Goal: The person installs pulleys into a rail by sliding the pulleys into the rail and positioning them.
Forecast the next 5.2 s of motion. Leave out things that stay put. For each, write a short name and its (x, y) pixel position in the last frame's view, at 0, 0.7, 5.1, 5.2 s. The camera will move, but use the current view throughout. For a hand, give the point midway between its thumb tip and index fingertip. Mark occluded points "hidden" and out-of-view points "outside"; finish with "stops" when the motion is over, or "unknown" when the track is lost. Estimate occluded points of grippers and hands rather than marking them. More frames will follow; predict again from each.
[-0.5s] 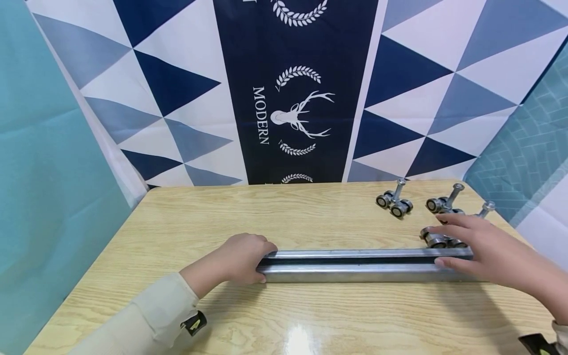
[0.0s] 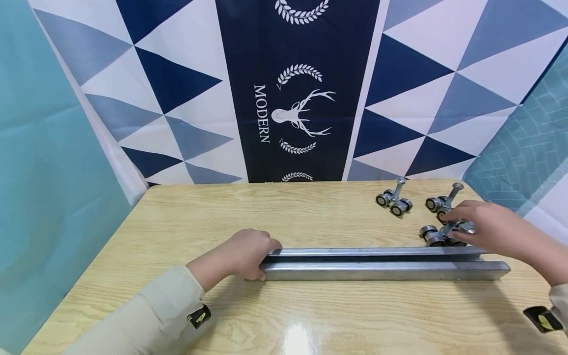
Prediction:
metal four-wheel pulley: (446, 233) (448, 232) (514, 263) (513, 263)
right hand: (455, 231) (457, 221) (515, 247) (514, 248)

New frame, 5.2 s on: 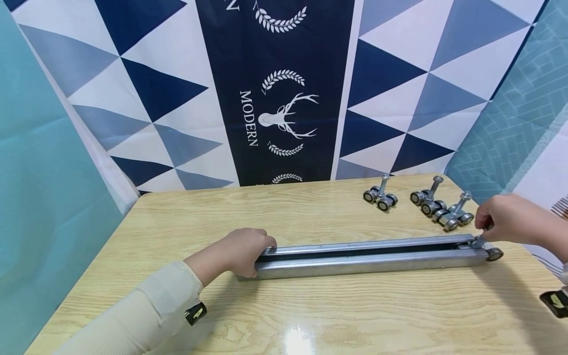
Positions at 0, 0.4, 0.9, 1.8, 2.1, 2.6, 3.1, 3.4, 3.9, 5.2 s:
metal four-wheel pulley: (478, 245) (463, 245) (449, 246) (427, 246) (420, 245) (408, 246) (398, 247) (392, 248) (380, 248) (345, 250)
right hand: (490, 234) (480, 235) (468, 236) (436, 237) (430, 239) (419, 240) (408, 240) (401, 240) (389, 242) (355, 244)

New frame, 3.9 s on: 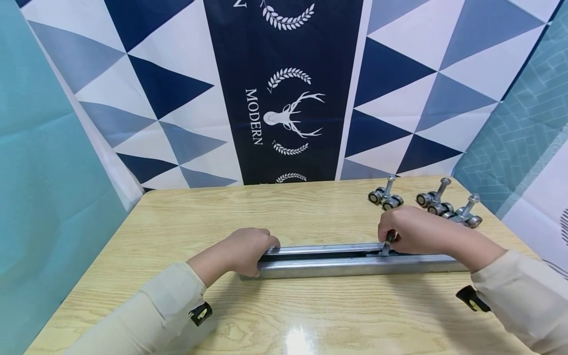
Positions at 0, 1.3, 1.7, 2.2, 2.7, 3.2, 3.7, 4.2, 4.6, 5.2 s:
metal four-wheel pulley: (385, 250) (349, 252) (343, 253) (335, 253) (328, 253) (322, 253) (316, 253) (308, 253) (302, 254) (292, 254)
left hand: (275, 261) (276, 260) (276, 259) (276, 259) (276, 259) (275, 260) (269, 260) (265, 261) stops
right hand: (395, 244) (360, 246) (354, 246) (346, 246) (338, 246) (333, 246) (327, 246) (320, 247) (312, 248) (301, 248)

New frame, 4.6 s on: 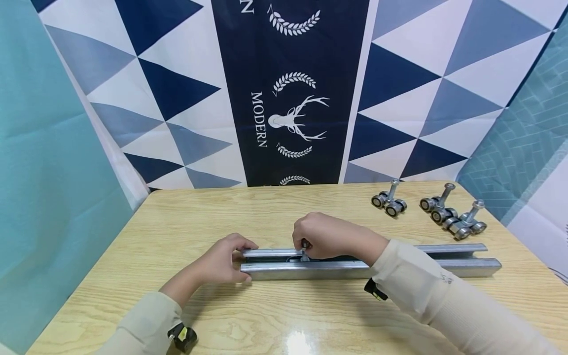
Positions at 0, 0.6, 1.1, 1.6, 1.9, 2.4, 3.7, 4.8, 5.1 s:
metal four-wheel pulley: (304, 256) (294, 256) (286, 257) (280, 257) stops
left hand: (264, 265) (264, 265) (264, 265) (264, 265) (263, 265) (265, 264) (276, 262) stops
right hand: (314, 250) (303, 250) (294, 250) (288, 251) (287, 250) (286, 252) (335, 235) (390, 223) (404, 220)

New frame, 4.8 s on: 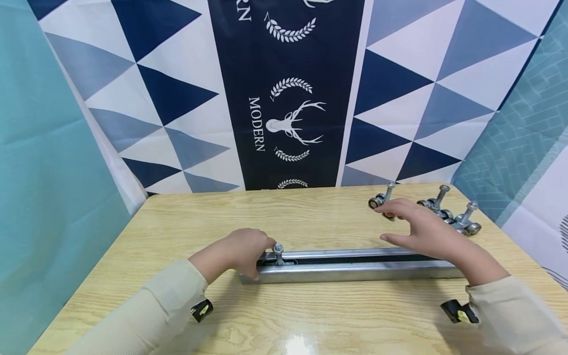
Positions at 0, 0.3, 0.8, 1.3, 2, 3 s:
right hand: (387, 225) (401, 222) (417, 220) (434, 213) (455, 204) unknown

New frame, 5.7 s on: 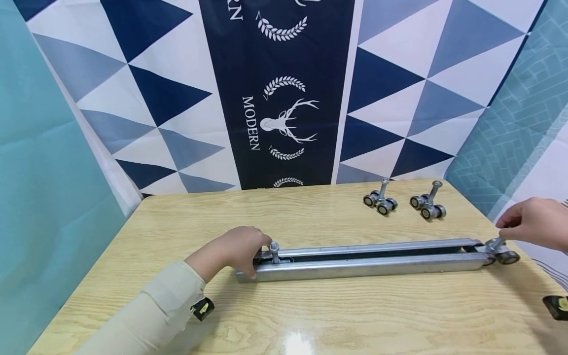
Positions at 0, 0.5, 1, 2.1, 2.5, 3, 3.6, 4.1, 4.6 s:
metal four-wheel pulley: hidden (484, 248) (478, 249) (471, 248) (463, 247) (453, 248) (442, 248) (433, 248) (425, 249)

